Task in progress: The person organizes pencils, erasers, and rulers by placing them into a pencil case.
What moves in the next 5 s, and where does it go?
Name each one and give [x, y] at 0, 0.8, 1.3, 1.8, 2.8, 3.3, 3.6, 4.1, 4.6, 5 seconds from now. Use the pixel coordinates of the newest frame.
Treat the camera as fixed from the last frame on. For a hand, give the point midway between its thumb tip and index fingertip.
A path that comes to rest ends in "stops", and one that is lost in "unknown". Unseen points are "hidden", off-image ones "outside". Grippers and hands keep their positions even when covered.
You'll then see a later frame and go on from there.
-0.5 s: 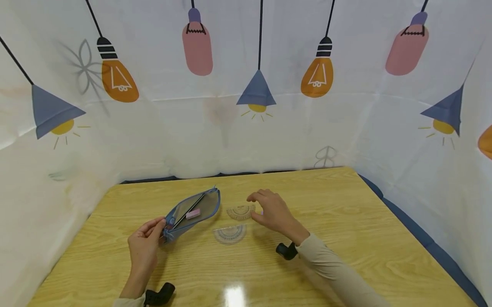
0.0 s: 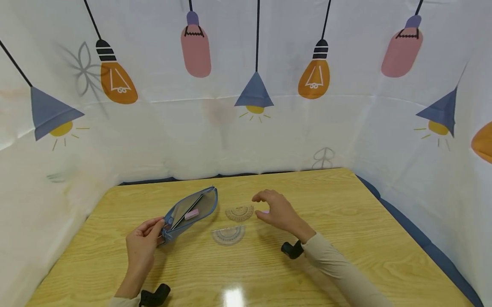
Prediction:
right hand: [254, 208] [262, 206] [268, 209] [272, 213] [271, 217] [271, 218] [272, 215] [272, 213] [269, 212] [262, 212]

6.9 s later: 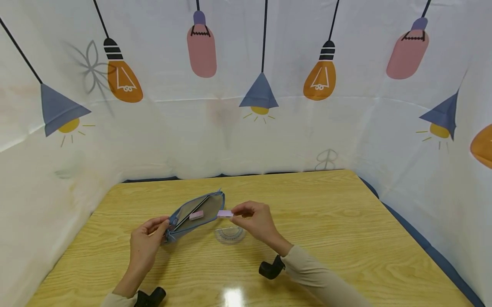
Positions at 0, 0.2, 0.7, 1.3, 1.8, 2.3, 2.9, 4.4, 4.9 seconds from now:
light purple eraser: [225, 213] [224, 213] [221, 212] [214, 215] [212, 215] [208, 217] [205, 218] [202, 223] [201, 224]
right hand: [231, 218] [230, 218] [225, 216] [218, 218] [216, 218] [212, 220] [208, 222] [203, 224] [204, 224]

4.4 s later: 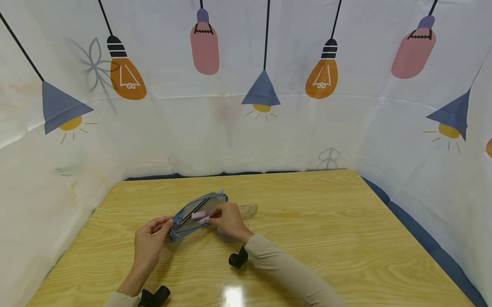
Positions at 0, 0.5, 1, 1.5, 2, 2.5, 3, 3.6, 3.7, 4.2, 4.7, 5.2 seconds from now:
right hand: [206, 221] [207, 221] [206, 219] [209, 217] [213, 216] [219, 216] [223, 222] [228, 231] [229, 233] [230, 238] stops

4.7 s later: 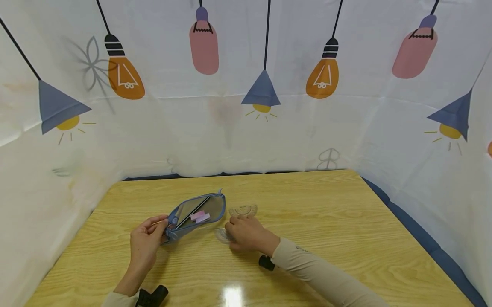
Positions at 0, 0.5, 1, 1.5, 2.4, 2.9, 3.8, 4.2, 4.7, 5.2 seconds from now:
clear plastic protractor: [226, 235] [225, 235] [226, 235] [226, 235] [224, 234] [224, 232] [225, 232] [225, 232] [219, 227] [216, 225]
right hand: [230, 242] [229, 241] [230, 241] [231, 243] [231, 242] [231, 237] [230, 233] [231, 231] stops

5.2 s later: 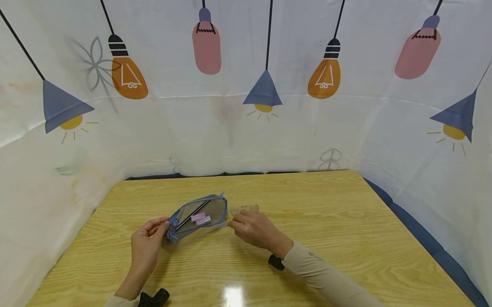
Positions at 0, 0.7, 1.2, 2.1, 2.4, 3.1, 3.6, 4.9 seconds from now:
clear plastic protractor: [218, 224] [215, 222] [213, 220] [208, 218] [205, 218] [201, 219] [200, 219] [196, 221]
right hand: [230, 228] [225, 226] [222, 223] [215, 219] [212, 219] [208, 221] stops

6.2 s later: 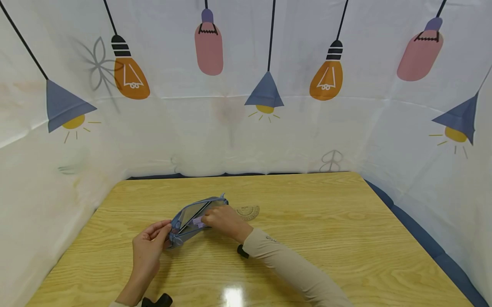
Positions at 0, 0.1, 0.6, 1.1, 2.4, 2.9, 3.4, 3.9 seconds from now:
right hand: [203, 223] [203, 223] [205, 221] [209, 220] [210, 219] [212, 219] [220, 215] [227, 212]

